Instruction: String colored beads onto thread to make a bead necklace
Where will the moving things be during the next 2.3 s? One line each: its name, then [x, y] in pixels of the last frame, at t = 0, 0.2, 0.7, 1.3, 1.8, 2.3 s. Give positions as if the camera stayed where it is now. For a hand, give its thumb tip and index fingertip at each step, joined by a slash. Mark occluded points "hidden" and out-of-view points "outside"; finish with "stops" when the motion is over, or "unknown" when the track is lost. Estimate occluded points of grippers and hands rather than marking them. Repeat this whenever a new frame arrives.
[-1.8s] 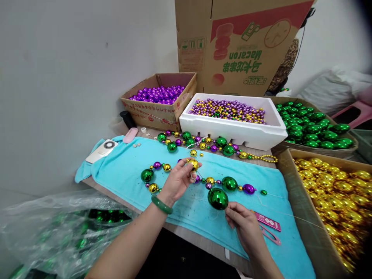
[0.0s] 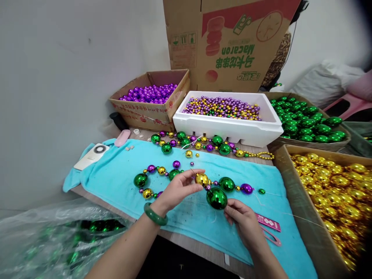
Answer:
large green bead on threading needle: [217, 198] [221, 195] [226, 195] [221, 196] [220, 196] [214, 198]
medium gold bead: [202, 181] [209, 176] [212, 175] [205, 176] [204, 178] [202, 178]
small green bead: [191, 171] [191, 171] [193, 167] [195, 161] [191, 161] [198, 168]
left hand: [202, 187]/[204, 170] [193, 170]/[197, 167] [194, 169]/[196, 168] [194, 161]/[196, 157] [193, 164]/[192, 153] [200, 167]/[197, 167]

